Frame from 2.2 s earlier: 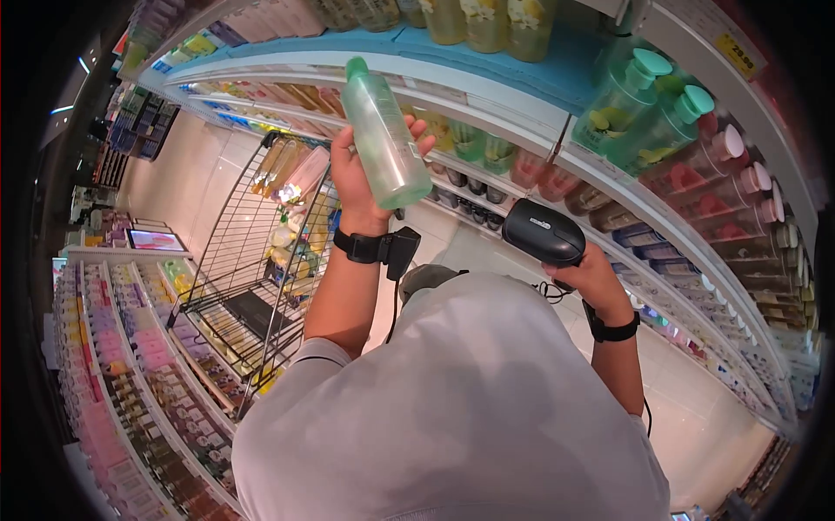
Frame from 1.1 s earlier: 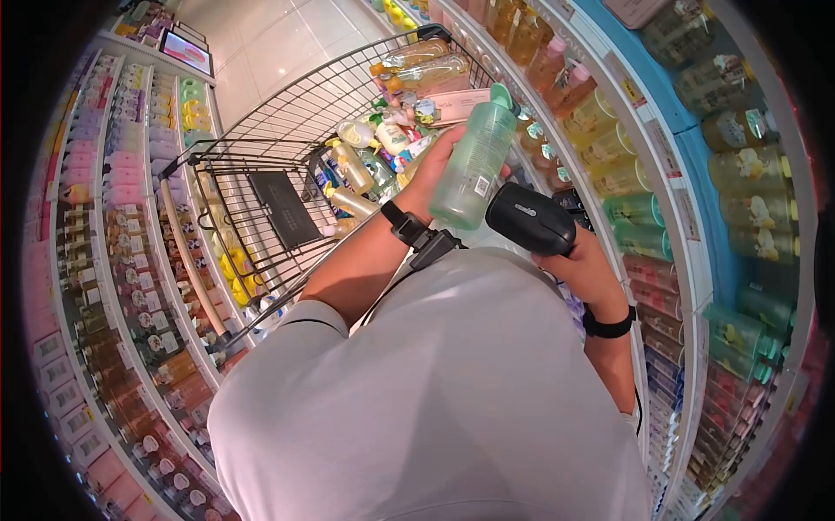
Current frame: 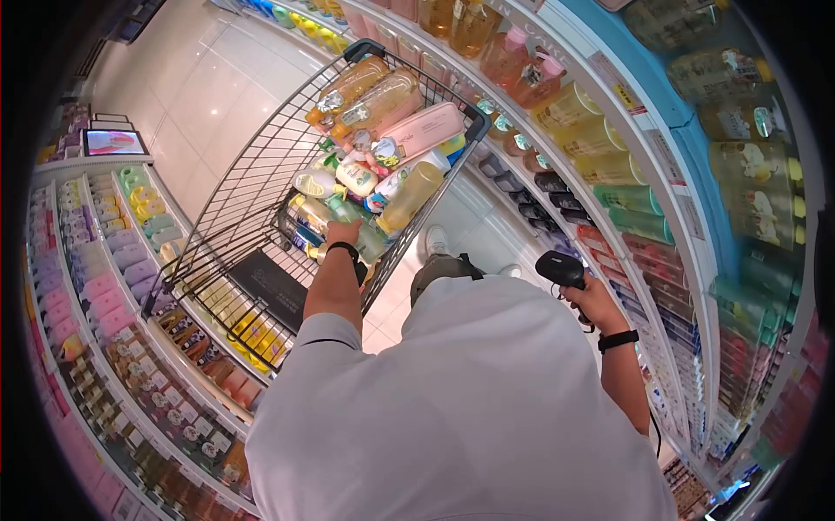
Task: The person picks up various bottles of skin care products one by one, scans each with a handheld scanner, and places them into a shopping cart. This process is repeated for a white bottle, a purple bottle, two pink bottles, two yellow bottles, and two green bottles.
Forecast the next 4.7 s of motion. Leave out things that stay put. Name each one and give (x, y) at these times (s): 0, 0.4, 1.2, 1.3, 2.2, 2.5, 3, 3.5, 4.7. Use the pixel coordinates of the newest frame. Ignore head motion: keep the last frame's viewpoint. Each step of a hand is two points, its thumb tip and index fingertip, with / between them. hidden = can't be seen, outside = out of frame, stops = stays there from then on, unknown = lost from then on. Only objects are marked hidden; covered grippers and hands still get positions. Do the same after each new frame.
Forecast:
green pump bottle: (744, 313) (744, 313) (754, 306) (756, 304) (690, 288) (608, 277) (504, 236) (385, 202) (342, 220)
black handheld barcode scanner: (560, 270) (578, 279) (646, 337) (647, 345) (683, 356) (664, 351) (591, 315) (526, 274) (563, 286)
left hand: (360, 222)/(336, 227) (340, 201)/(333, 205) (741, 332)/(759, 295) (744, 335)/(760, 298) (720, 301)/(725, 265) (625, 271)/(649, 263) (489, 216)/(544, 209) (359, 183)/(394, 175) (366, 215)/(347, 218)
right hand: (562, 292)/(565, 286) (576, 300)/(575, 295) (637, 356)/(640, 341) (637, 363)/(641, 348) (671, 378)/(678, 358) (658, 375)/(662, 351) (597, 351)/(590, 316) (538, 314)/(527, 280) (563, 314)/(564, 299)

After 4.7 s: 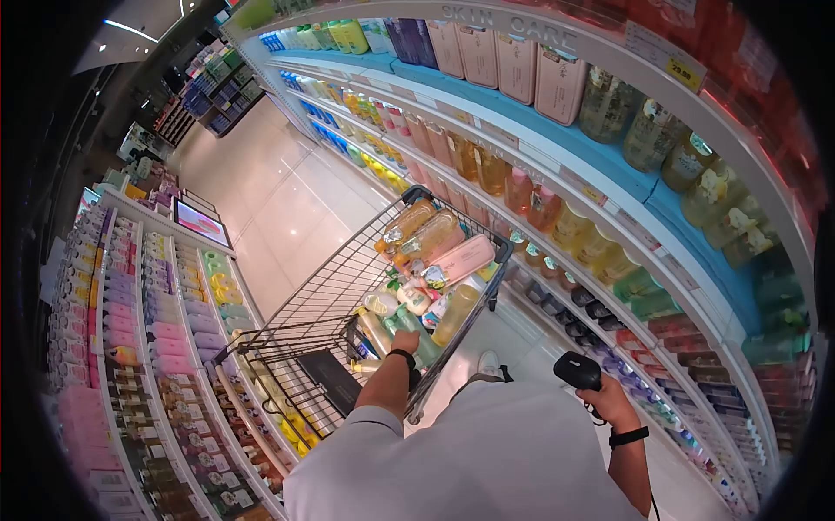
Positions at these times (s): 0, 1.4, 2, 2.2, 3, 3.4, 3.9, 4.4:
green pump bottle: (420, 339) (420, 339) (420, 339) (420, 339) (419, 330) (384, 321) (666, 296) (771, 326)
black handheld barcode scanner: (578, 371) (668, 420) (601, 384) (588, 377) (603, 399) (620, 402) (634, 406) (626, 451)
left hand: (420, 329)/(405, 332) (736, 357)/(739, 320) (398, 317)/(390, 320) (398, 322)/(392, 332) (422, 321)/(401, 328) (377, 309)/(365, 309) (664, 324)/(651, 252) (768, 358)/(784, 311)
right hand: (579, 395)/(581, 383) (661, 441)/(663, 430) (609, 400)/(606, 390) (593, 395)/(593, 386) (604, 415)/(608, 409) (619, 418)/(621, 417) (630, 422)/(630, 421) (619, 461)/(618, 461)

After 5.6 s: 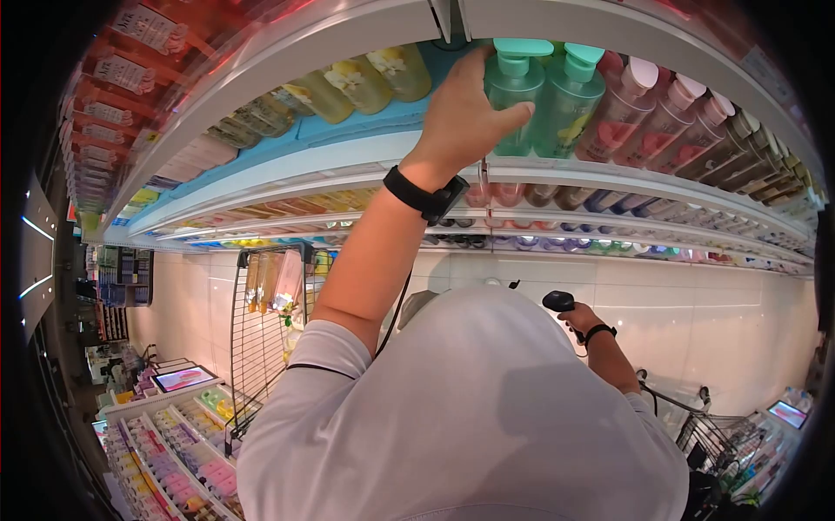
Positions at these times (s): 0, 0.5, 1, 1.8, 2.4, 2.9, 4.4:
green pump bottle: (317, 358) (317, 358) (317, 358) (317, 358) (309, 359) (234, 295) (457, 95)
black handheld barcode scanner: (558, 301) (557, 302) (554, 303) (446, 283) (435, 297) (479, 292) (560, 299)
left hand: (527, 111)/(498, 53) (533, 111)/(490, 53) (354, 159)/(341, 139) (310, 359)/(312, 368) (311, 353)/(317, 363) (234, 295)/(237, 282) (483, 129)/(436, 91)
right hand: (559, 318)/(562, 317) (557, 319)/(560, 317) (553, 318)/(555, 317) (452, 297)/(457, 290) (437, 312)/(446, 303) (484, 307)/(490, 300) (560, 315)/(563, 313)

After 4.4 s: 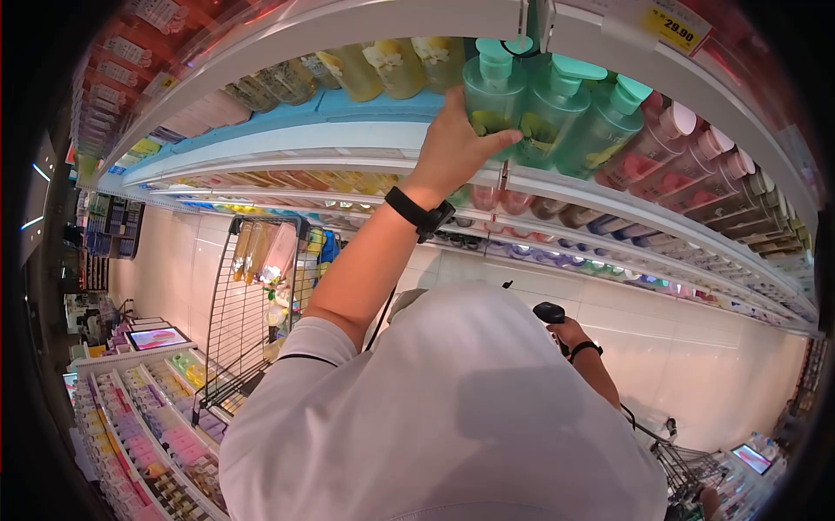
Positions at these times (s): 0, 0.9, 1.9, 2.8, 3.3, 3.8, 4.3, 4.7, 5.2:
green pump bottle: (494, 98) (515, 102) stops
yellow pump bottle: (294, 359) (294, 359) (328, 357) (228, 256) (289, 214) (293, 213) (309, 207) (319, 196) (347, 113)
black handheld barcode scanner: (549, 313) hidden (397, 312) (403, 260) (361, 273) (343, 236) (360, 222) (382, 210) (456, 200)
left hand: (519, 137)/(476, 89) (248, 347)/(251, 344) (306, 353)/(310, 363) (190, 257)/(219, 226) (238, 193)/(282, 172) (234, 215)/(257, 182) (285, 214)/(287, 159) (280, 201)/(304, 143) (356, 147)/(336, 75)
right hand: (547, 328)/(550, 327) (490, 290)/(494, 287) (397, 328)/(407, 321) (406, 284)/(413, 275) (361, 318)/(350, 244) (357, 273)/(338, 229) (374, 257)/(353, 213) (401, 247)/(372, 199) (458, 242)/(438, 176)

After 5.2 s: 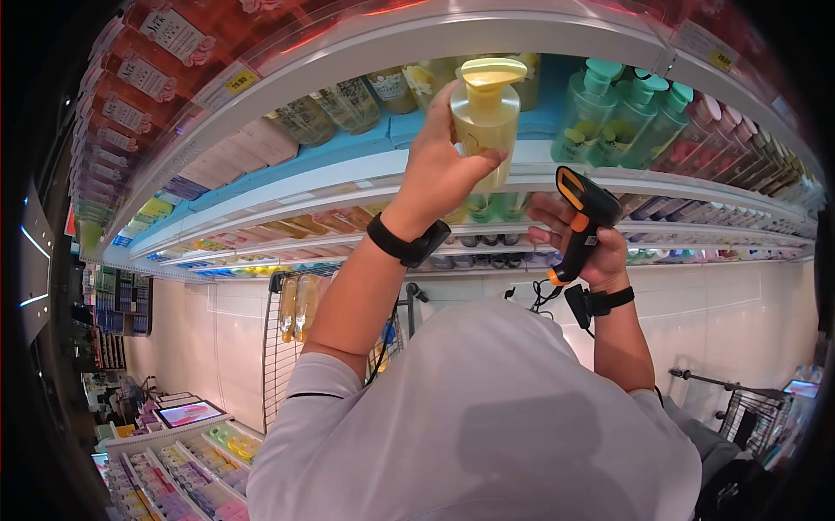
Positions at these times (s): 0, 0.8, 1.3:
yellow pump bottle: (485, 124) (531, 105) (537, 111)
black handheld barcode scanner: (587, 199) (609, 215) (591, 226)
left hand: (500, 156)/(467, 85) (554, 121)/(512, 76) (484, 120)/(462, 99)
right hand: (605, 233)/(556, 183) (622, 243)/(584, 205) (600, 251)/(568, 223)

